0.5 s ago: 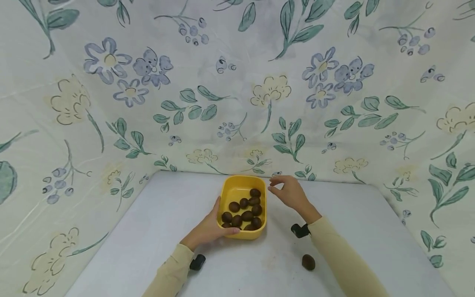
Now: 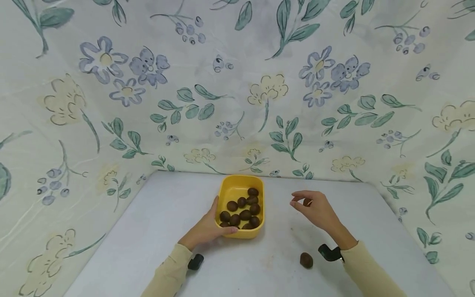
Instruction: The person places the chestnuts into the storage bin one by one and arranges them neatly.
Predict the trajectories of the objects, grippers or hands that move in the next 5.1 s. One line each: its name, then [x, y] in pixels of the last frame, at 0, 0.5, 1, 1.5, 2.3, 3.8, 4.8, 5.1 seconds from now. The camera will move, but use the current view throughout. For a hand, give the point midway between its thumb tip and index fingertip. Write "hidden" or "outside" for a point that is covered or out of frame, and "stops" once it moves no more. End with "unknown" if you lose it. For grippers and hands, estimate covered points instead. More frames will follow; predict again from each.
brown chestnut: [306, 261] [306, 261] [306, 261] [305, 259] [297, 234] [253, 200] [247, 205] [246, 205]
right hand: [279, 199] [295, 224] [294, 252] [292, 259] [284, 235] [244, 199] [235, 204] [234, 204]

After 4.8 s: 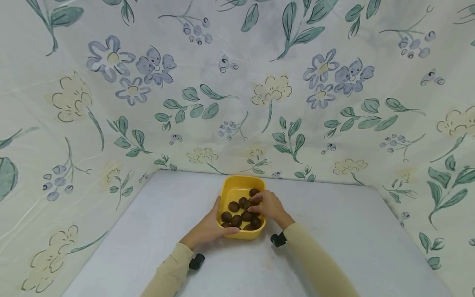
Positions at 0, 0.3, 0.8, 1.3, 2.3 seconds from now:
right hand: [237, 204] [235, 204] [237, 205] [237, 204] [245, 191]

